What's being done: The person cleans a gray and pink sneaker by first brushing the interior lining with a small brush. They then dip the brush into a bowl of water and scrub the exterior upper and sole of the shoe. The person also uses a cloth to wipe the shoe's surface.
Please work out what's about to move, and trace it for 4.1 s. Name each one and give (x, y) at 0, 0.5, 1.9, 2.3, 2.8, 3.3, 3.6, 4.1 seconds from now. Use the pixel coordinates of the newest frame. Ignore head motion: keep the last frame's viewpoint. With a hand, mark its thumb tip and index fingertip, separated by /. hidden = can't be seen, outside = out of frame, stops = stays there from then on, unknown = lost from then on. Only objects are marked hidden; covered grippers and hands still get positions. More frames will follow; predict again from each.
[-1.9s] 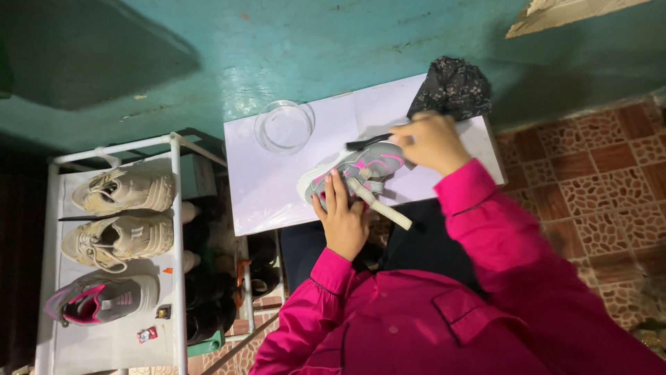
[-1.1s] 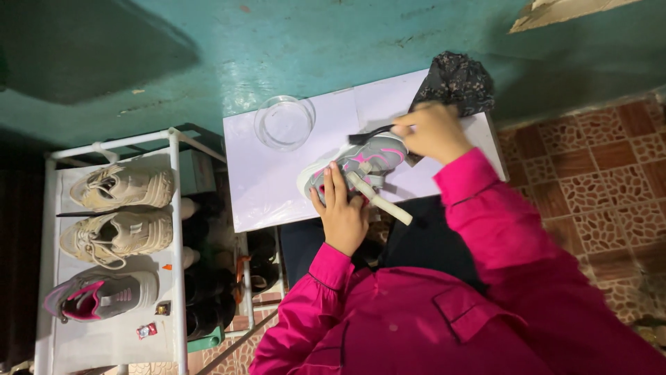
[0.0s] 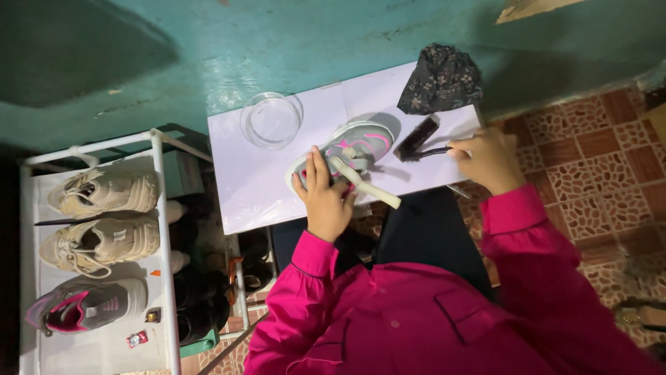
small thin black brush: (434, 152) (415, 114) (401, 131) (390, 146) (417, 140) (394, 130) (394, 129) (400, 132)
wide dark-bristled shoe brush: (416, 138) (416, 138) (416, 138) (416, 138) (439, 135) (444, 128) stops
left hand: (355, 195)/(346, 188) (342, 168)/(331, 167) (343, 163)/(334, 161) stops
right hand: (456, 153)/(448, 145) (431, 134)/(434, 130) (416, 149)/(408, 133) (393, 169)/(390, 151) (417, 155)/(431, 137) (405, 145)/(404, 131) (407, 139)/(403, 130) (414, 145)/(410, 136)

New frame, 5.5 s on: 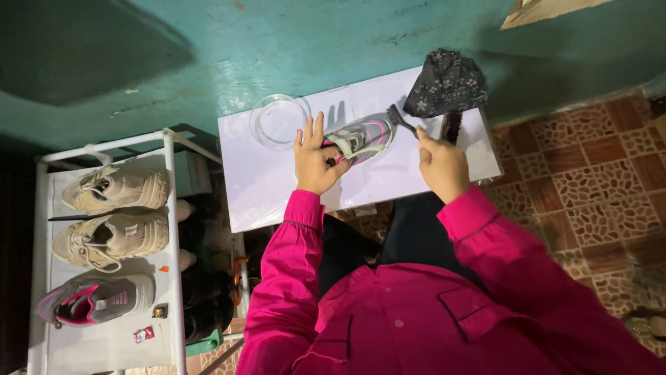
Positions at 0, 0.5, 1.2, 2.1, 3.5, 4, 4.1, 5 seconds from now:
gray and pink sneaker: (354, 141) (354, 142) (355, 142) (354, 142) (340, 166) (340, 164) (345, 163) (363, 150)
small thin black brush: (409, 127) (403, 136) (404, 132) (408, 132) (404, 157) (406, 161) (415, 137) (413, 138)
left hand: (350, 161)/(341, 161) (349, 162)/(341, 161) (349, 163)/(340, 162) (349, 163)/(340, 162) (326, 175)/(324, 171) (327, 174)/(324, 170) (330, 173)/(325, 168) (367, 165)/(342, 140)
right hand: (424, 147)/(417, 128) (419, 156)/(410, 137) (416, 147)/(411, 132) (423, 145)/(416, 130) (410, 152)/(419, 145) (407, 157)/(419, 150) (422, 135)/(435, 132) (425, 149)/(415, 135)

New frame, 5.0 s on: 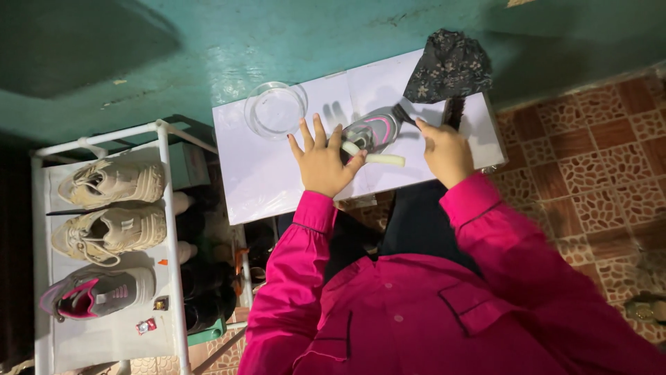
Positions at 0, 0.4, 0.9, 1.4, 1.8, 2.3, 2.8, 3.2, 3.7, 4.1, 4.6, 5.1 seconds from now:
small thin black brush: (414, 124) (412, 118) (403, 117) (392, 122) (400, 120) (388, 129) (397, 123) (389, 133) (414, 125) (411, 132) (411, 140) (413, 143)
left hand: (365, 153)/(340, 127) (338, 141)/(318, 125) (336, 138)/(324, 130) (335, 139)/(322, 131) (335, 139)/(322, 132) (336, 144)/(333, 125) (336, 145)/(335, 132) stops
right hand: (427, 136)/(416, 120) (426, 133)/(414, 116) (421, 135)/(407, 119) (411, 134)/(399, 129) (418, 131)/(404, 122) (405, 138)/(395, 134) (415, 133)/(403, 129) (406, 144)/(398, 143) (423, 136)/(418, 122) (420, 142)/(417, 129) (419, 148)/(415, 136) (417, 158)/(416, 142)

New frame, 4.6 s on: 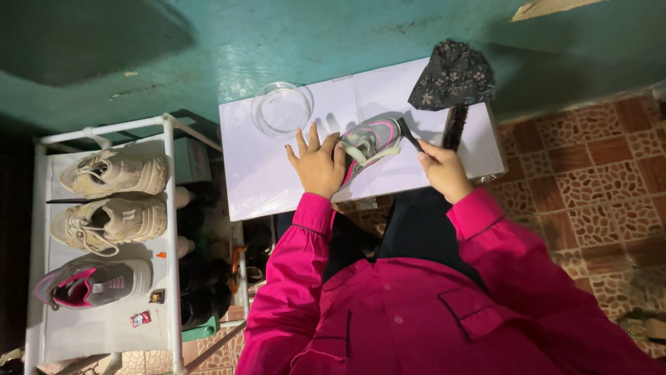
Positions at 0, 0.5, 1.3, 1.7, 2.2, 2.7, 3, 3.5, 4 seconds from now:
small thin black brush: (414, 144) (416, 147) (417, 143) (439, 132) (431, 128) (424, 115) (418, 118) (406, 131) (415, 118)
left hand: (340, 145)/(337, 135) (339, 144)/(337, 135) (368, 175)/(346, 162) (340, 141)/(335, 143) (346, 131)/(336, 132) (343, 129)/(332, 128) (336, 128)/(331, 129) stops
right hand: (422, 153)/(418, 140) (419, 162)/(419, 146) (419, 161)/(417, 151) (446, 143)/(443, 137) (444, 131)/(441, 127) (429, 111)/(436, 106) (419, 116)/(433, 107) (405, 126)/(413, 122) (418, 111)/(421, 105)

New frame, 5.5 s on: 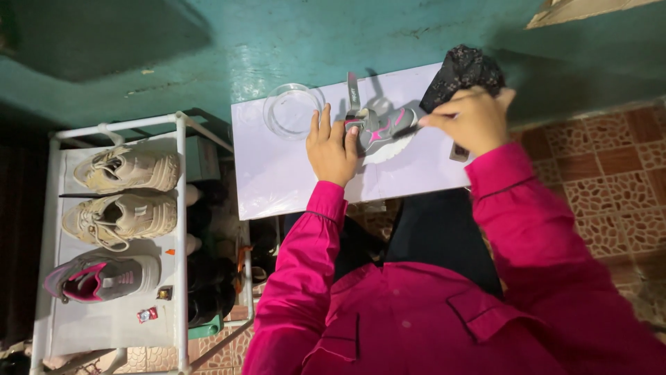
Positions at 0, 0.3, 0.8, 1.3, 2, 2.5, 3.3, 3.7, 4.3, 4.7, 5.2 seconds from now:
small thin black brush: (414, 128) (420, 124) (411, 132) (408, 148) (404, 149) (408, 135) (374, 261) (385, 233) (420, 144) (401, 145) (419, 131)
right hand: (423, 118)/(433, 113) (428, 117)/(438, 112) (417, 129)/(427, 121) (411, 145)/(422, 136) (414, 143)/(419, 139) (421, 133)/(430, 129) (381, 259)/(373, 259) (395, 240)/(388, 217) (437, 141)/(438, 138) (420, 143)/(423, 139) (441, 124)/(441, 125)

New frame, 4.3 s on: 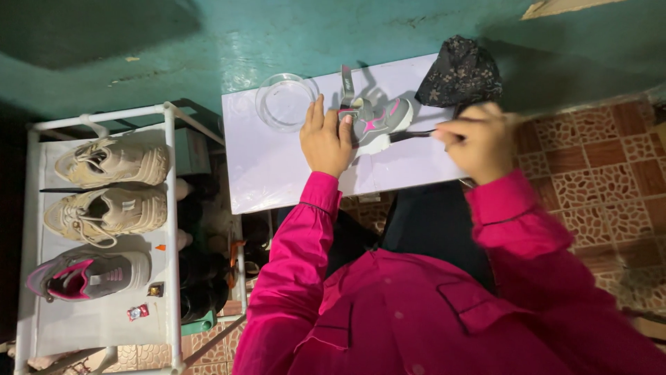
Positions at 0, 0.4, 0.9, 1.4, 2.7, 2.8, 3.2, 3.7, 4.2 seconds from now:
small thin black brush: (418, 134) (399, 136) (416, 122) (417, 123) (391, 131) (403, 123) (410, 118) (396, 118) (411, 121)
right hand: (435, 131)/(437, 129) (418, 134)/(421, 129) (439, 115)/(439, 115) (440, 116)/(440, 113) (414, 124)/(409, 124) (428, 116)/(424, 117) (435, 109)/(433, 108) (418, 111)/(419, 108) (431, 119)/(431, 110)

